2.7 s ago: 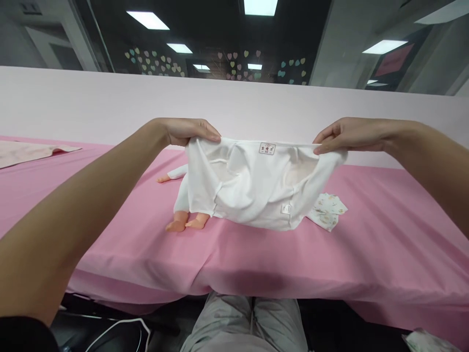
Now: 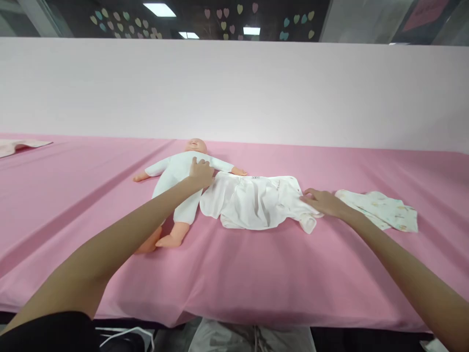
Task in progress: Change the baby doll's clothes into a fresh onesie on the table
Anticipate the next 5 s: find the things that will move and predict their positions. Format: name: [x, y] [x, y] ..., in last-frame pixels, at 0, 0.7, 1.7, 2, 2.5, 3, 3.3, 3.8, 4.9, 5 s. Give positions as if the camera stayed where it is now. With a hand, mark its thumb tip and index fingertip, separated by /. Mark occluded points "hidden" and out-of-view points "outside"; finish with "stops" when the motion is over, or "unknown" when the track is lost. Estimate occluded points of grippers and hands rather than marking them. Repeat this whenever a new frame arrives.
white printed baby shirt: [255, 201] [261, 218] [266, 219] [265, 220] [266, 220] [266, 221] [267, 221] [263, 221] [240, 229] [240, 229]
left hand: [214, 178]/[210, 173] [224, 211]/[229, 202] [234, 215]/[236, 215] [232, 211]/[234, 210] [225, 213]/[231, 216] [225, 215]/[232, 217] [224, 217]/[234, 218] [231, 219]/[230, 225] [176, 189]/[175, 177] [176, 187]/[175, 175]
right hand: [304, 198]/[305, 196] [294, 213]/[294, 207] [305, 215]/[301, 214] [312, 214]/[306, 213] [317, 214]/[311, 211] [316, 217]/[310, 216] [314, 216]/[307, 219] [307, 215]/[308, 223] [267, 205]/[265, 207] [259, 204]/[257, 206]

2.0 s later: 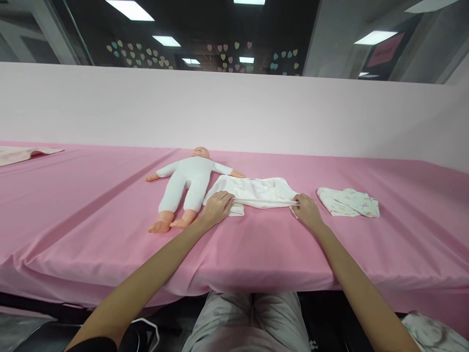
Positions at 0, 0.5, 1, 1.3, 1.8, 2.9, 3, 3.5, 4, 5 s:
white printed baby shirt: [258, 193] [258, 194] [258, 194] [259, 195] [256, 195] [241, 195] stops
baby doll: [191, 177] [191, 177] [191, 177] [191, 177] [191, 177] [192, 175] [193, 176] [192, 177] [219, 169] [260, 192]
left hand: [233, 200]/[234, 201] [227, 203]/[232, 205] [227, 204]/[233, 206] [226, 206]/[234, 208] [232, 208]/[231, 213] [187, 184]/[184, 176] [187, 183]/[185, 175] [184, 183]/[185, 182] [210, 172]/[204, 159] [257, 200]/[242, 182]
right hand: [297, 205]/[293, 204] [301, 204]/[297, 203] [301, 207]/[296, 207] [299, 206]/[294, 210] [293, 205]/[295, 212] [261, 198]/[260, 200] [254, 197]/[253, 199] unknown

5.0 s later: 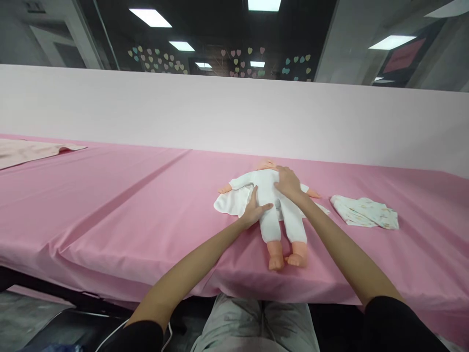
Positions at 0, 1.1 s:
white printed baby shirt: [238, 201] [250, 201]
left hand: [272, 204]/[256, 185] [243, 187]/[232, 181]
right hand: [274, 184]/[273, 170] [247, 168]/[253, 168]

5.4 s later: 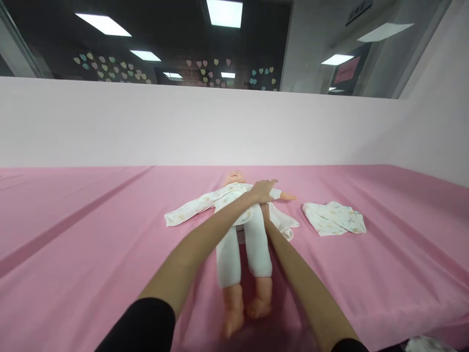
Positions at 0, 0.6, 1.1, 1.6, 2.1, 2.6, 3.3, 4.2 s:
white printed baby shirt: hidden [228, 207] [215, 205] [220, 203] [219, 204] [227, 212] [230, 210] [231, 209]
baby doll: [241, 220] [239, 213] [226, 217] [229, 222] stops
left hand: [270, 198]/[275, 183] [258, 186]/[254, 181] [250, 190]/[254, 183] [251, 197]/[253, 188] [249, 200]/[263, 188] [242, 178]/[244, 180] [228, 184]/[227, 181] [234, 228]/[219, 203]

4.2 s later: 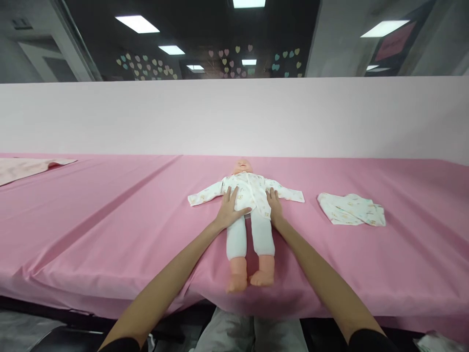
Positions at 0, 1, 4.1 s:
white printed baby shirt: [248, 193] [223, 191] [214, 195]
white printed baby pants: [352, 209] [352, 209] [296, 247]
left hand: [251, 208]/[238, 187] [208, 194]/[203, 186] [296, 237]/[272, 242]
right hand: [265, 200]/[263, 193] [296, 189]/[290, 188] [255, 299]/[230, 306]

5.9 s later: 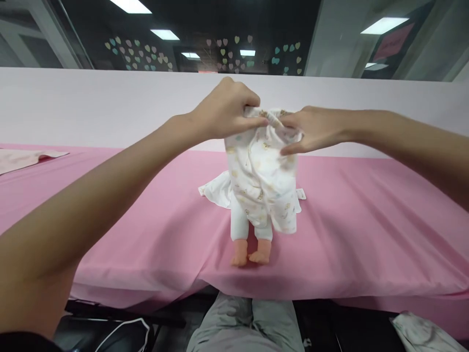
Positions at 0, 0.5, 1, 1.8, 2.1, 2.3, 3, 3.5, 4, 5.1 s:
white printed baby pants: [262, 168] [261, 170] [265, 187] [251, 205] [247, 189] [248, 197] [270, 203] [262, 217] [252, 219] [250, 219]
left hand: [267, 124]/[245, 128] [240, 146]/[232, 147] [252, 167]/[242, 162] [243, 153]/[259, 149] [242, 145]/[245, 145] [245, 149]/[234, 146] [245, 182]/[245, 181] [235, 204]/[244, 199] [225, 191]/[232, 190] [252, 174]/[243, 181]
right hand: [286, 146]/[295, 140] [290, 136]/[291, 141] [287, 149]/[283, 153] [241, 185]/[239, 173] [244, 166]/[246, 162] [248, 168]/[251, 169] [252, 171]/[260, 169] [271, 188]/[268, 183] [243, 208]/[245, 219] [253, 199]/[241, 194]

